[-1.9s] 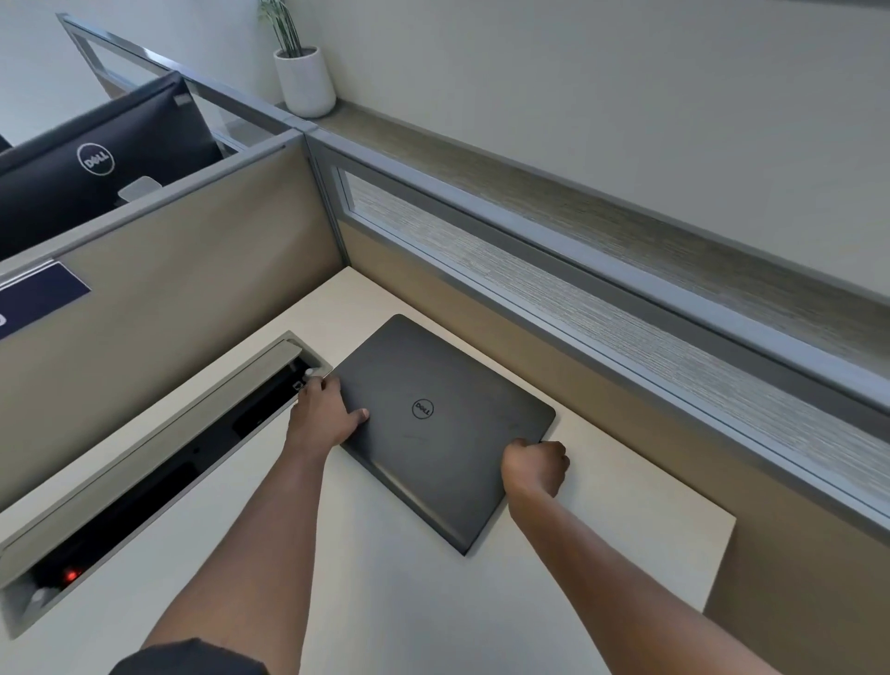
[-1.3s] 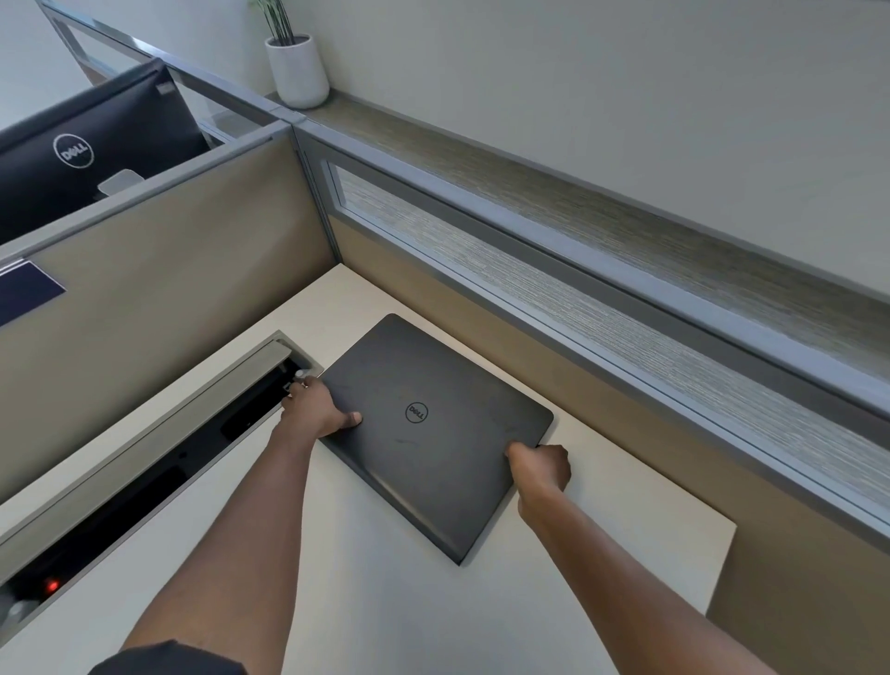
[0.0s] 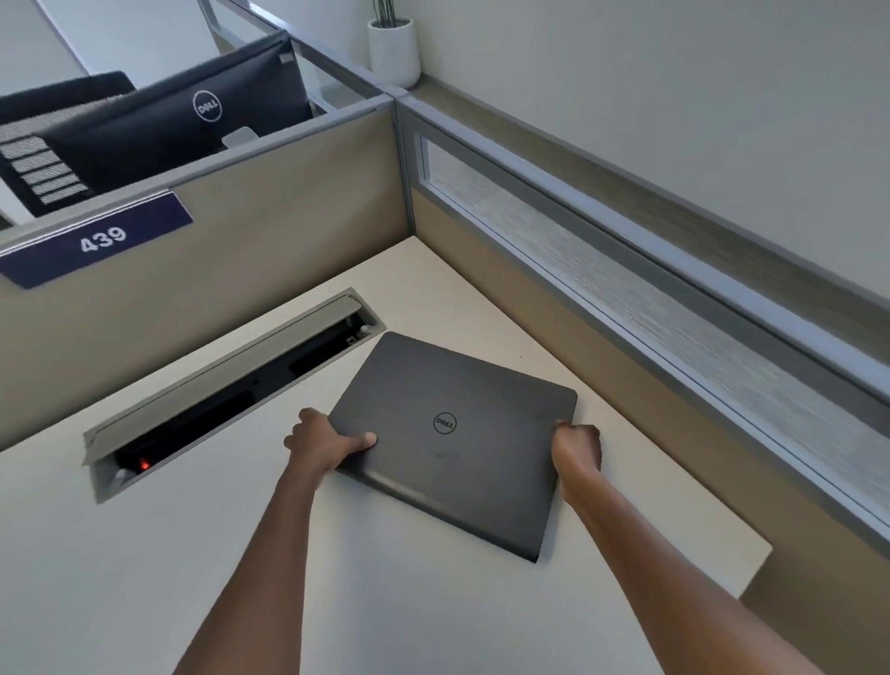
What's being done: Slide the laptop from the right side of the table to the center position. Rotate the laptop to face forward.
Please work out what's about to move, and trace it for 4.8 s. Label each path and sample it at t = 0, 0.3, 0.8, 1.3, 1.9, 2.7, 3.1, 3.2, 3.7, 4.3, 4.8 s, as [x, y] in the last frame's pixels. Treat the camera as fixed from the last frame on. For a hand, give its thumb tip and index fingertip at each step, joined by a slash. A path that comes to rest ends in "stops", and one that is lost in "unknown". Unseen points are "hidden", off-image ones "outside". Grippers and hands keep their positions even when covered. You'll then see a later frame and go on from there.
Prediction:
dark gray Dell laptop: [445, 434] [400, 460] [268, 516] [250, 521] [253, 523] [245, 528] [238, 534] [238, 535] [245, 531] [252, 526] [261, 525]
left hand: [373, 439]/[318, 431] [305, 502]/[267, 508] [186, 626]/[166, 666] [168, 646]/outside [167, 649]/outside [177, 669]/outside [242, 654]/[254, 660] [252, 634]/[266, 638] [258, 608]/[273, 607] [273, 596]/[285, 595] [268, 589]/[257, 612]
right hand: [561, 428]/[564, 439] [509, 411]/[508, 424] [362, 408]/[368, 423] [337, 406]/[342, 416] [334, 417]/[346, 416] [309, 515]/[319, 460] [277, 534]/[281, 472] [270, 526]/[271, 466] [256, 475]/[249, 435] [248, 473]/[235, 436] [276, 460]/[278, 431]

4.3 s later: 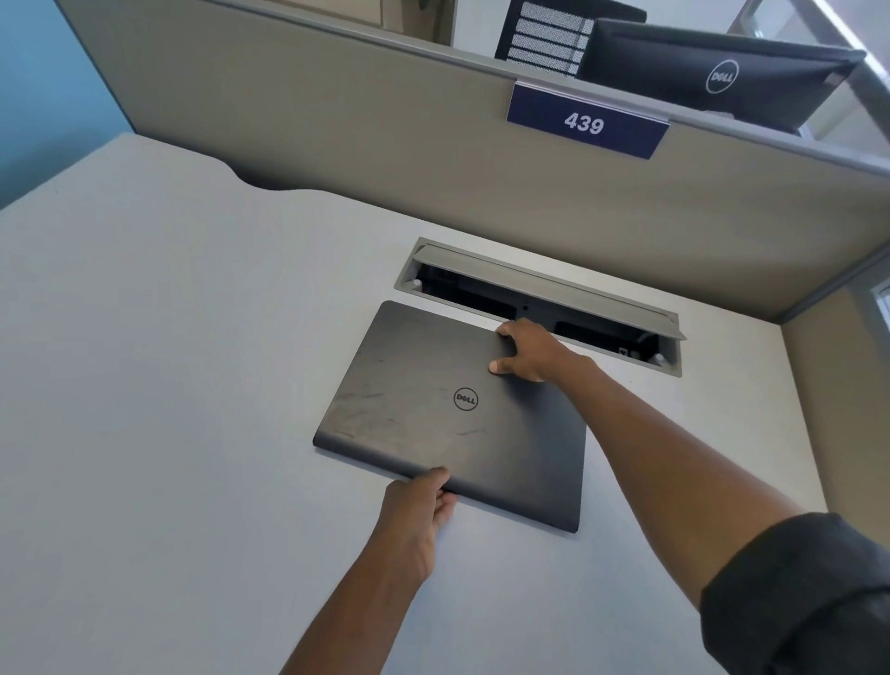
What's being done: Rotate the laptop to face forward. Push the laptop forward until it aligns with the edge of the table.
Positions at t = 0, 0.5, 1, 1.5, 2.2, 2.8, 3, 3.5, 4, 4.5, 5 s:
dark gray Dell laptop: [463, 406] [473, 415] [469, 435] [453, 417] [463, 412] stops
left hand: [445, 471]/[444, 478] [448, 464]/[429, 468] [406, 455]/[383, 433] [379, 383]/[394, 365] [435, 343]/[470, 335] [452, 341]/[492, 340] [458, 341]/[496, 335] [466, 358]/[485, 336] [385, 447]/[369, 410] [366, 478]/[348, 413] [360, 463]/[349, 398]
right hand: [490, 369]/[501, 335] [519, 383]/[535, 364] [520, 431]/[549, 416] [513, 451]/[530, 458] [472, 496]/[476, 503] [444, 505]/[430, 513] [445, 501]/[427, 510] [444, 498]/[436, 512] [550, 502]/[561, 490] [523, 511]/[575, 464] [515, 512]/[575, 471]

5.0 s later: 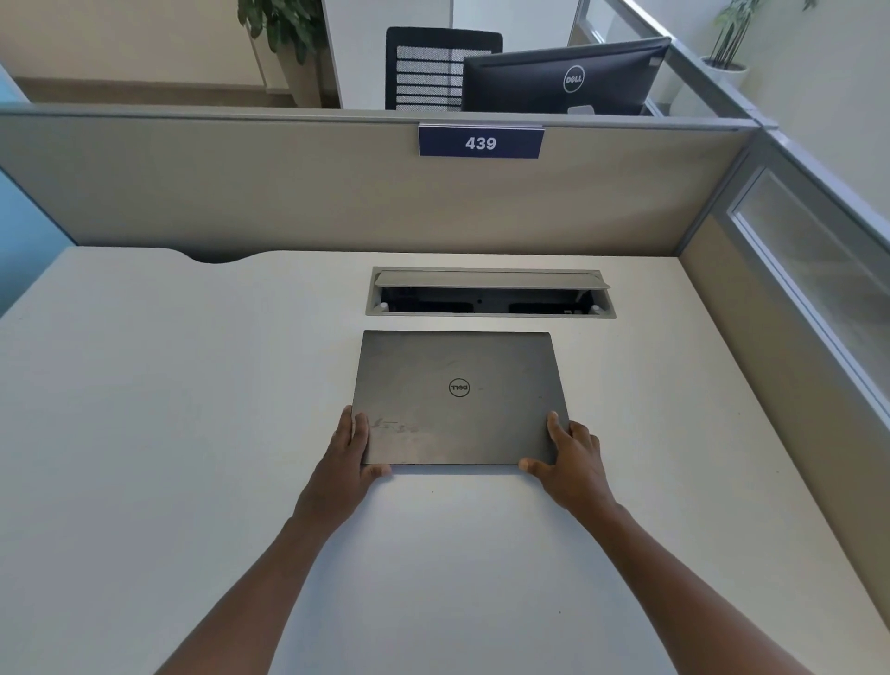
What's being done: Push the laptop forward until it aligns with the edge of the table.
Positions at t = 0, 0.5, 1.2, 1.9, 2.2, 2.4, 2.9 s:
left hand: [387, 461]/[361, 413] [386, 459]/[358, 407] [386, 463]/[359, 412] [448, 410]/[435, 375] stops
right hand: [522, 457]/[558, 412] [529, 463]/[556, 415] [534, 461]/[555, 411] [473, 422]/[493, 387] stops

